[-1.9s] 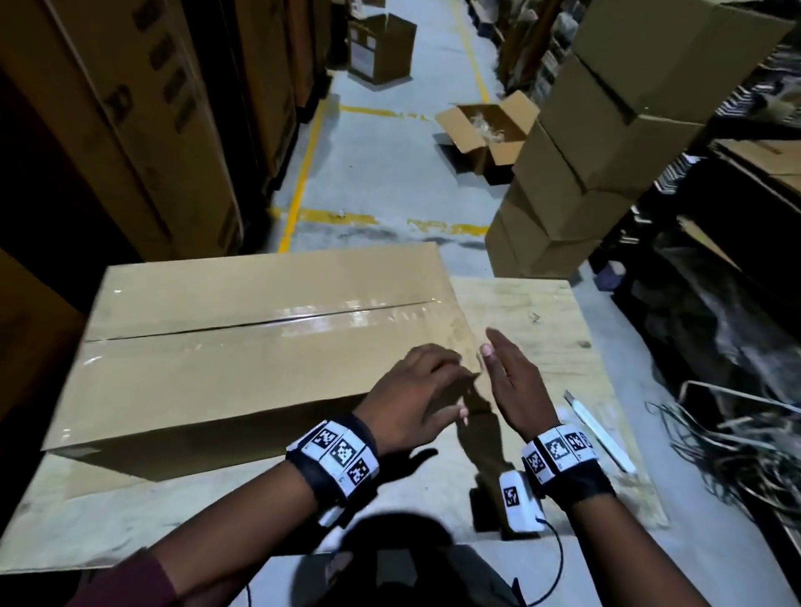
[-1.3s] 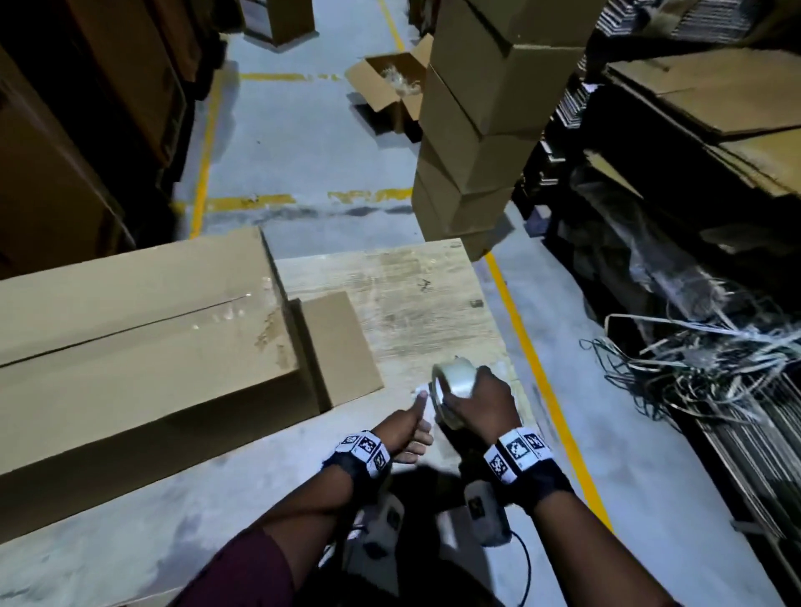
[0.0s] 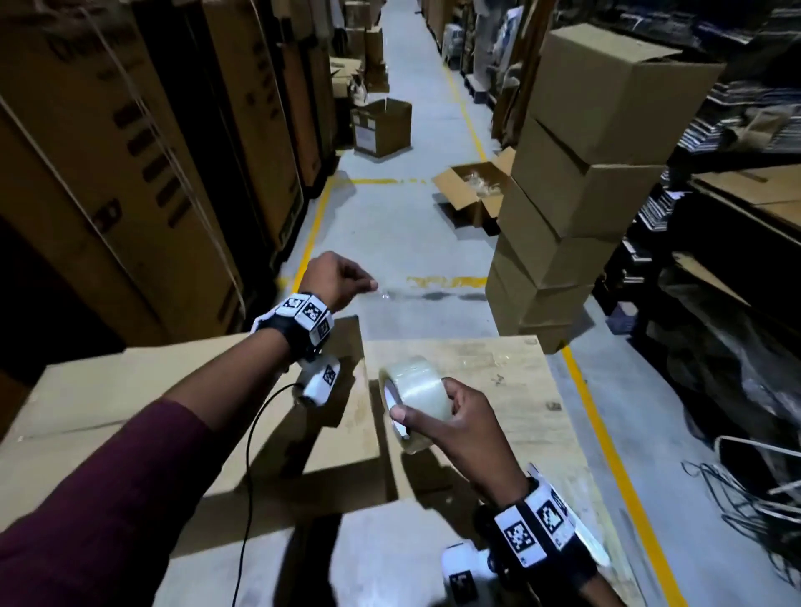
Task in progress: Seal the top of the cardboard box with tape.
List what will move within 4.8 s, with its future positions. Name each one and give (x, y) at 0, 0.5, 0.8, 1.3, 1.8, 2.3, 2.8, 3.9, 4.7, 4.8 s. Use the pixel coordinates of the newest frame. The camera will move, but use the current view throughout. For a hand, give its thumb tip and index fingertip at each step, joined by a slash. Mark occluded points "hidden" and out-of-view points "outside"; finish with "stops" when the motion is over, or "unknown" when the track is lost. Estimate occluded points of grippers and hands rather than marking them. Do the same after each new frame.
roll of clear tape: (416, 403) (373, 376) (368, 377) (371, 376) (392, 435) (390, 516) (382, 522) stops
left hand: (377, 286)/(371, 286) (345, 314)/(348, 315) (345, 315)/(349, 318) (359, 312)/(349, 319) (365, 320)/(348, 327) (360, 316)/(344, 331) (352, 354)/(344, 332) (345, 329)/(347, 322) (349, 325)/(364, 340) (350, 329)/(366, 334)
right hand: (395, 411)/(414, 400) (350, 341)/(360, 358) (344, 337)/(355, 354) (350, 333)/(362, 360) (386, 383)/(405, 423) (373, 467)/(403, 508) (367, 462)/(393, 458) (345, 337)/(364, 340) (347, 428)/(373, 411) (354, 427)/(372, 411)

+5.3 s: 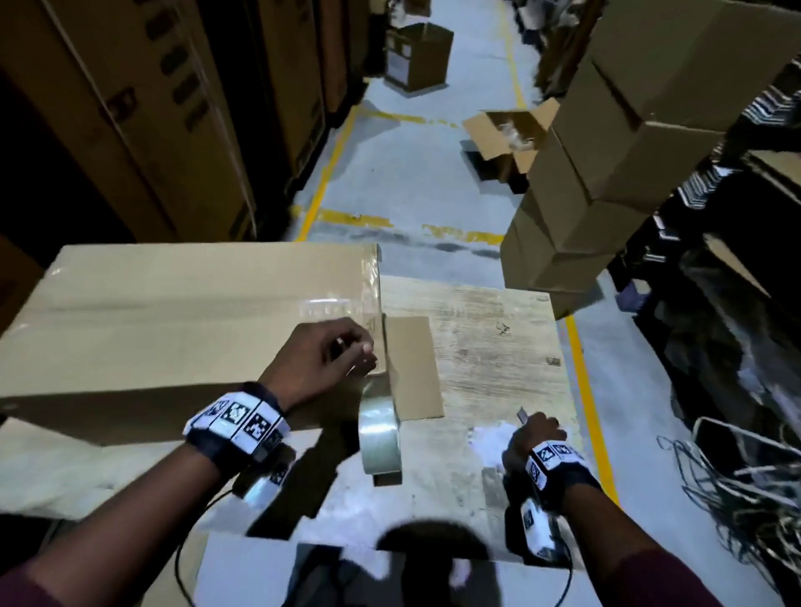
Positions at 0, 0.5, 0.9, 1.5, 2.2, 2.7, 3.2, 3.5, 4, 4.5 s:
roll of clear tape: (379, 433) (388, 441) (377, 453) (378, 480) (380, 484) (380, 493) (456, 496) (484, 487) (471, 502) (471, 513)
white utility knife: (531, 432) (520, 449) (460, 401) (434, 407) (456, 405) (423, 410) (531, 418) stops
left hand: (366, 348)/(366, 351) (400, 416)/(385, 410) (398, 410)/(385, 414) (391, 418)/(396, 438) (391, 421)/(393, 442) (394, 432)/(398, 453) (478, 462)/(477, 456) (501, 467)/(506, 451) (493, 452)/(485, 462) (480, 477)/(474, 468)
right hand: (519, 433)/(531, 412) (505, 455)/(515, 450) (465, 398)/(450, 405) (447, 403)/(410, 399) (464, 405)/(464, 396) (439, 408)/(423, 394) (537, 441)/(537, 415) (509, 412)/(499, 409) (494, 416)/(495, 415) (467, 451)/(472, 453)

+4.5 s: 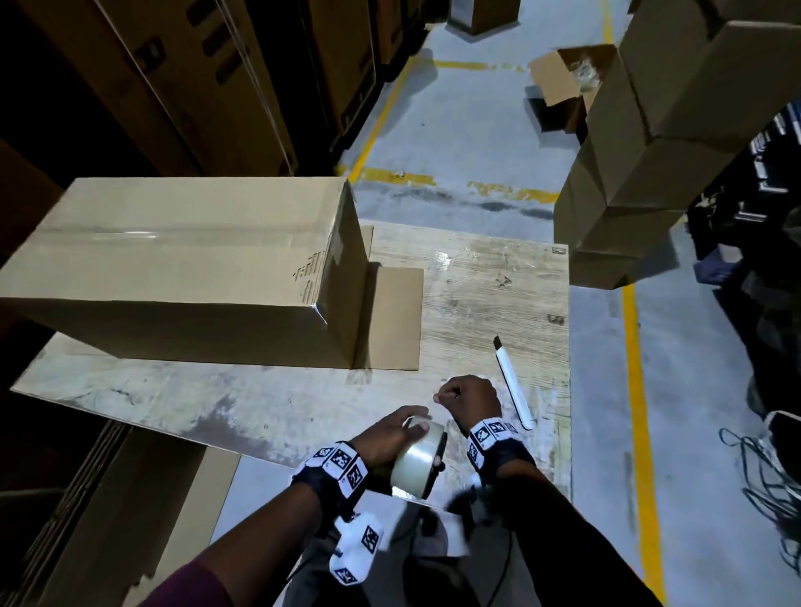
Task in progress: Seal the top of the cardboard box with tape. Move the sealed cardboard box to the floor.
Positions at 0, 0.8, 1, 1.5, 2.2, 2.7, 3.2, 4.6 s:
long brown cardboard box: (194, 269) (194, 269) (194, 269) (194, 269) (194, 269) (167, 268) (176, 236) (174, 179)
roll of clear tape: (419, 458) (435, 437) stops
left hand: (432, 425)/(431, 416) (333, 338)/(334, 342) (290, 284)/(291, 282) (307, 300)/(302, 283) (302, 316)/(300, 281) (280, 309)/(264, 280) (289, 206)/(283, 143) (312, 51)/(301, 27)
right hand: (434, 400)/(439, 403) (375, 289)/(373, 284) (322, 287)/(323, 281) (314, 315)/(321, 302) (322, 185)/(350, 155) (314, 198)/(345, 182) (336, 165)/(335, 192) (383, 167)/(383, 178)

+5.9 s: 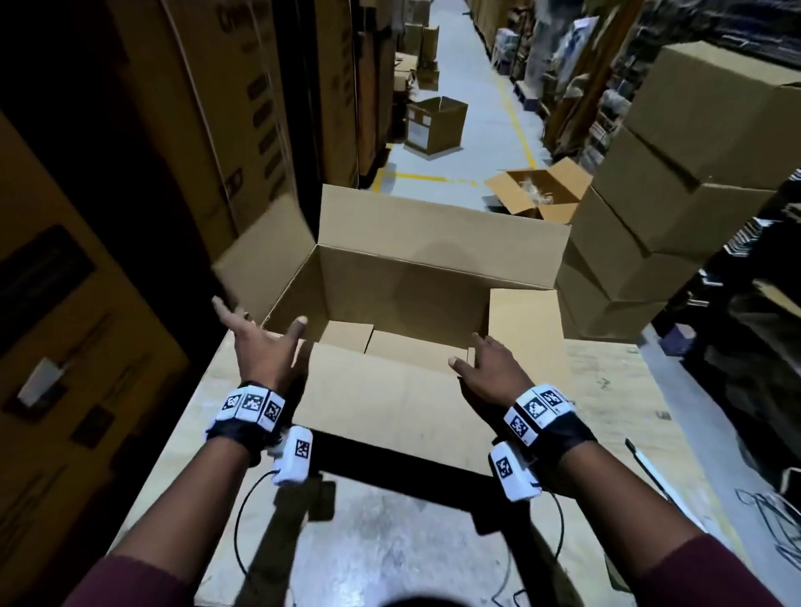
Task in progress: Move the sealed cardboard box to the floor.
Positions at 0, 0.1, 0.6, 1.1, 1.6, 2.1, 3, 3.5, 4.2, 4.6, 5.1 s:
long brown cardboard box: (407, 332) (411, 334) (420, 351) (436, 374) (444, 361) (462, 370) (509, 325) (527, 328) outside outside outside
left hand: (300, 320)/(217, 301) (328, 321)/(276, 288) (411, 408)/(395, 363) (446, 348)/(434, 335) (492, 390)/(474, 354) (506, 395)/(500, 382) (473, 416)/(468, 374) (484, 389)/(488, 339) outside outside outside
right hand: (451, 359)/(475, 334) (443, 367)/(467, 334) (453, 440)/(447, 399) (478, 372)/(493, 345) (547, 335)/(560, 313) (553, 338)/(555, 338) (533, 442)/(531, 378) (546, 387)/(552, 333) outside outside outside

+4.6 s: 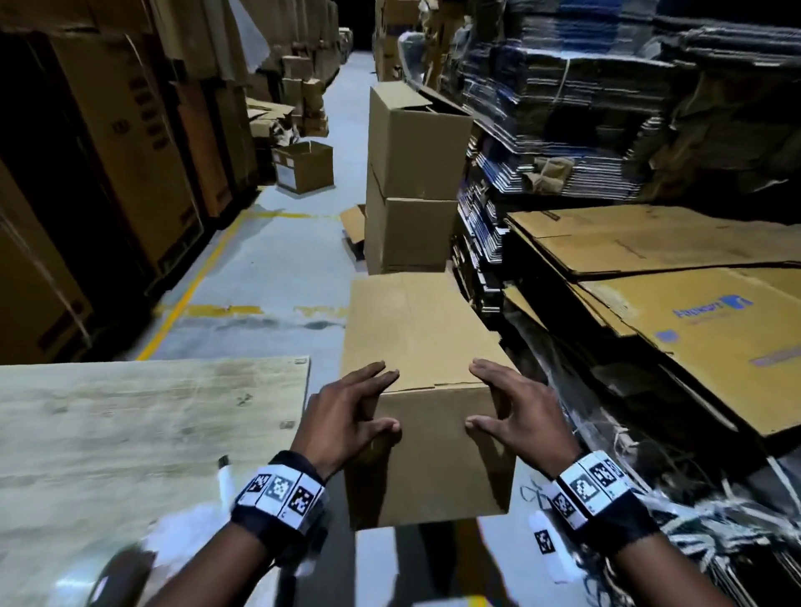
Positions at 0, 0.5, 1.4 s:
long brown cardboard box: (423, 390) (458, 387) (426, 426)
left hand: (397, 428)/(398, 373) (453, 412)/(445, 377) (421, 466)/(420, 449)
right hand: (467, 428)/(469, 369) (487, 409)/(481, 375) (448, 464)/(446, 448)

